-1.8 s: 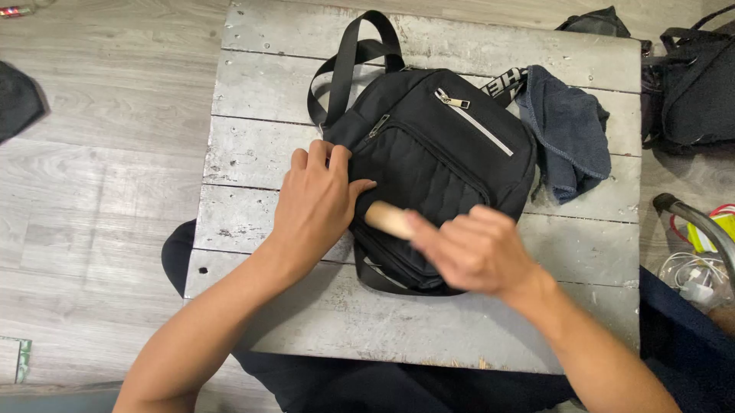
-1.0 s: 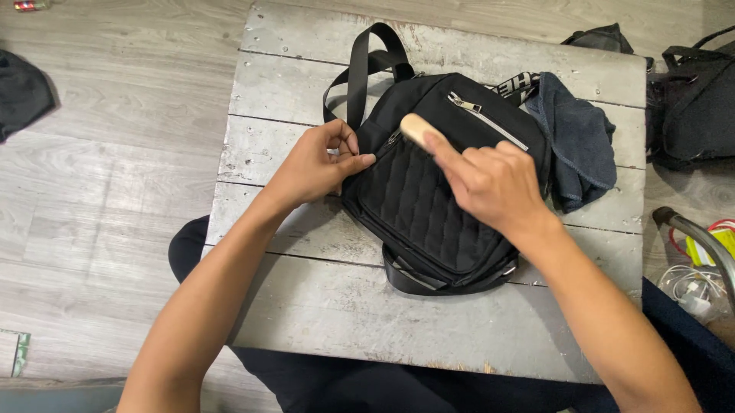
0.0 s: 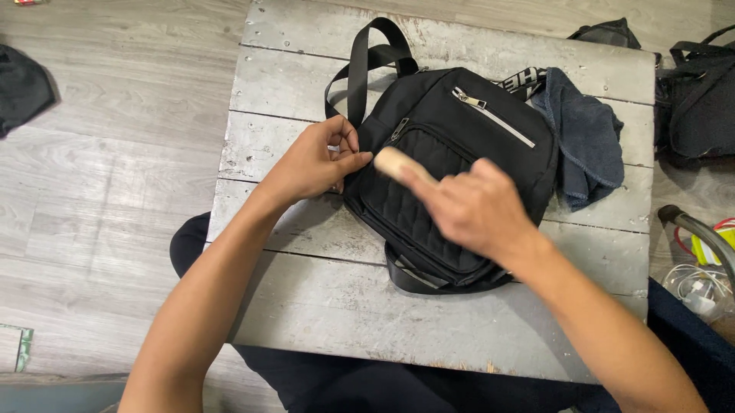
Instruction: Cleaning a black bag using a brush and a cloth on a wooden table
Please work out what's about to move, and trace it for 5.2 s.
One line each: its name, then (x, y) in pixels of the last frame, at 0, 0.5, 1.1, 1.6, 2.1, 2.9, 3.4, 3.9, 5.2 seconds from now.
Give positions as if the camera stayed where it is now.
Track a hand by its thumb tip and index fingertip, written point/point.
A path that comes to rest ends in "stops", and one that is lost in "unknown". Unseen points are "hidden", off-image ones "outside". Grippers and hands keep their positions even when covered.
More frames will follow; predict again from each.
black backpack: (451, 176) (453, 174) (451, 175) (450, 174) (448, 172) (435, 173) (442, 173) (443, 173) (447, 177)
wooden brush: (408, 172) (432, 171) (473, 155) (438, 200) (417, 236) (426, 235) (476, 184) (463, 215) (430, 180)
left hand: (365, 158)/(358, 150) (366, 157)/(361, 149) (364, 157)/(360, 150) (358, 153)/(358, 150) (352, 151)/(357, 146) (340, 146)/(346, 137) (404, 178)/(423, 152) (410, 190)/(424, 144) (377, 156)/(395, 116)
right hand: (425, 189)/(403, 170) (451, 195)/(430, 171) (490, 183)/(473, 162) (459, 224)/(441, 208) (445, 255)/(418, 238) (453, 250)/(428, 235) (495, 212)/(478, 182) (490, 233)/(465, 211) (450, 196)/(435, 179)

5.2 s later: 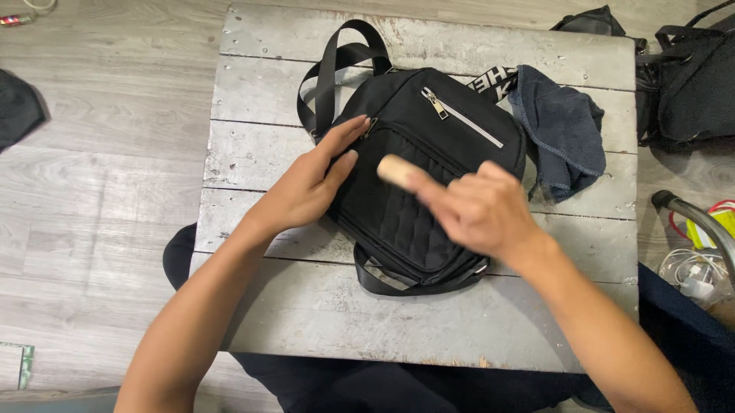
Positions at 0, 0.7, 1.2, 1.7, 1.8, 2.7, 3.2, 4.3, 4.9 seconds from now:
black backpack: (425, 174) (421, 172) (427, 171) (432, 172) (432, 171) (382, 174) (377, 185) stops
wooden brush: (408, 178) (386, 161) (518, 134) (574, 203) (563, 217) (549, 232) stops
dark blue-grey cloth: (560, 132) (560, 132) (560, 132) (560, 132) (560, 132) (574, 128) (438, 141) (410, 176) (431, 140)
left hand: (354, 157)/(370, 116) (332, 124)/(358, 115) (403, 209)/(403, 163) (401, 224)/(398, 150) (402, 217)/(398, 152) (368, 148)/(339, 155) (368, 162)/(350, 174) (346, 137)/(342, 136) (348, 136)/(344, 134)
right hand: (428, 193)/(411, 176) (403, 181)/(379, 158) (532, 165)/(543, 126) (582, 225)/(586, 199) (566, 236)/(576, 212) (548, 148)/(596, 86) (422, 146)/(415, 127) (394, 171)/(401, 166) (457, 125)/(459, 122)

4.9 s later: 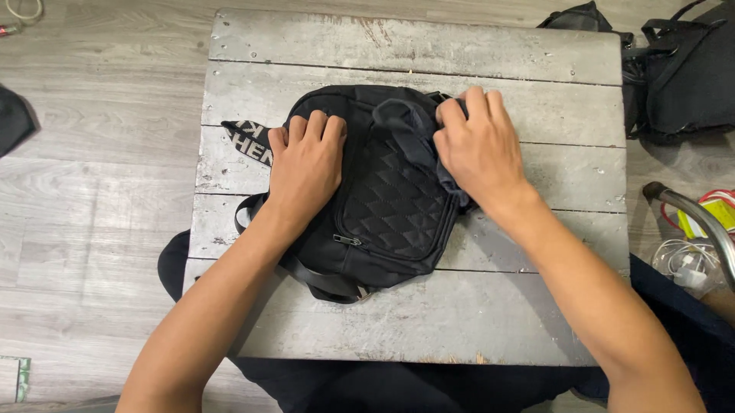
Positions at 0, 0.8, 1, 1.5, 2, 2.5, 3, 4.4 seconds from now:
black backpack: (370, 186) (371, 182) (370, 186) (371, 187) (373, 185) (374, 185) (370, 187) (368, 169)
wooden brush: (540, 227) (540, 227) (540, 227) (540, 227) (540, 227) (540, 227) (539, 227) (446, 227)
dark blue-grey cloth: (421, 140) (366, 230) (395, 146) (403, 164) (453, 230) (561, 123) (567, 134) (567, 134)
left hand: (340, 138)/(336, 136) (343, 138)/(337, 137) (331, 143)/(337, 136) (341, 138)/(337, 138) (343, 139)/(337, 136) (402, 233)/(420, 179) (370, 152)/(370, 117) (388, 153)/(372, 82)
right hand: (448, 124)/(450, 121) (350, 226)/(350, 213) (414, 114)/(411, 112) (429, 141)/(434, 137) (487, 207)/(474, 209) (538, 150)/(538, 117) (524, 257)/(556, 239) (456, 244)/(459, 248)

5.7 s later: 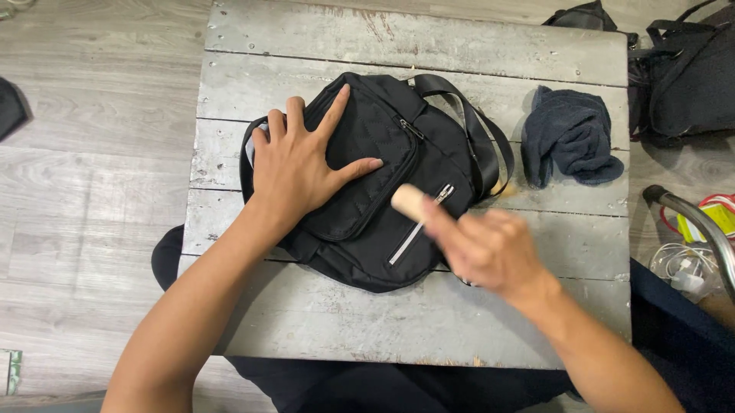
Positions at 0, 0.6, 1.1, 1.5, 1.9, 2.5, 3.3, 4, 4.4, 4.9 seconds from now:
wooden brush: (419, 209) (405, 243) (461, 175) (464, 174) (452, 190) (431, 232) (435, 180) (407, 222) (397, 234) (396, 242)
right hand: (437, 222)/(425, 200) (425, 256)/(410, 237) (472, 196)/(470, 171) (476, 193)/(472, 171) (473, 201)/(465, 186) (449, 249)/(443, 230) (448, 207)/(443, 172) (422, 239)/(411, 216) (411, 252)/(400, 230) (415, 257)/(400, 241)

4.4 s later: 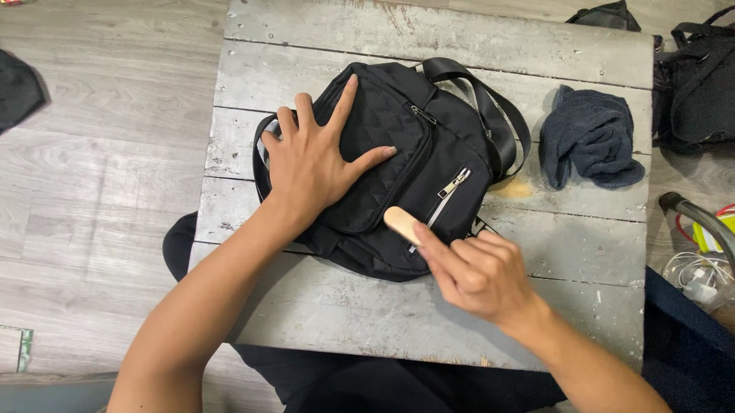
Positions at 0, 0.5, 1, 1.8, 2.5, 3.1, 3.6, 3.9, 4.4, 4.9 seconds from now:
wooden brush: (411, 229) (409, 238) (414, 238) (422, 223) (410, 258) (453, 195) (417, 233) (467, 166) (452, 189) (465, 172)
left hand: (392, 151)/(354, 77) (392, 151)/(354, 77) (392, 151)/(356, 77) (393, 152)/(355, 77) (393, 152)/(357, 77) (392, 152)/(356, 78) (392, 155)/(358, 78) (393, 160)/(361, 81) (392, 166)/(369, 82) (389, 172)/(371, 88)
right hand: (425, 249)/(415, 226) (428, 254)/(415, 236) (430, 251)/(417, 232) (439, 240)/(429, 219) (433, 272)/(418, 254) (465, 216)/(462, 191) (434, 248)/(422, 226) (477, 189)/(476, 165) (468, 204)/(460, 186) (476, 192)/(469, 170)

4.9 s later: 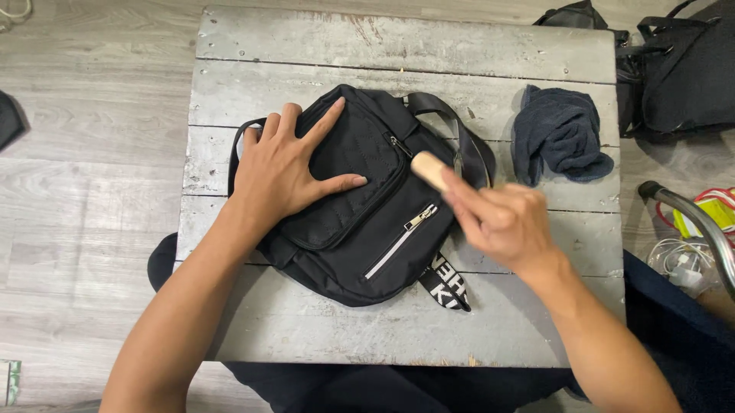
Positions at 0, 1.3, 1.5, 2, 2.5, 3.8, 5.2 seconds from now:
black backpack: (349, 193) (351, 184) (352, 182) (351, 181) (350, 179) (341, 178) (342, 180)
wooden brush: (439, 176) (399, 226) (366, 273) (393, 233) (433, 194) (437, 175) (527, 161)
left hand: (363, 180)/(340, 99) (360, 167)/(321, 94) (361, 163)/(318, 92) (363, 166)/(320, 92) (360, 163)/(321, 88) (354, 163)/(318, 86) (355, 166)/(320, 87)
right hand: (451, 195)/(442, 174) (418, 239)/(402, 221) (388, 287)/(370, 268) (413, 247)/(400, 230) (456, 206)/(447, 192) (449, 195)/(444, 174) (527, 170)/(537, 155)

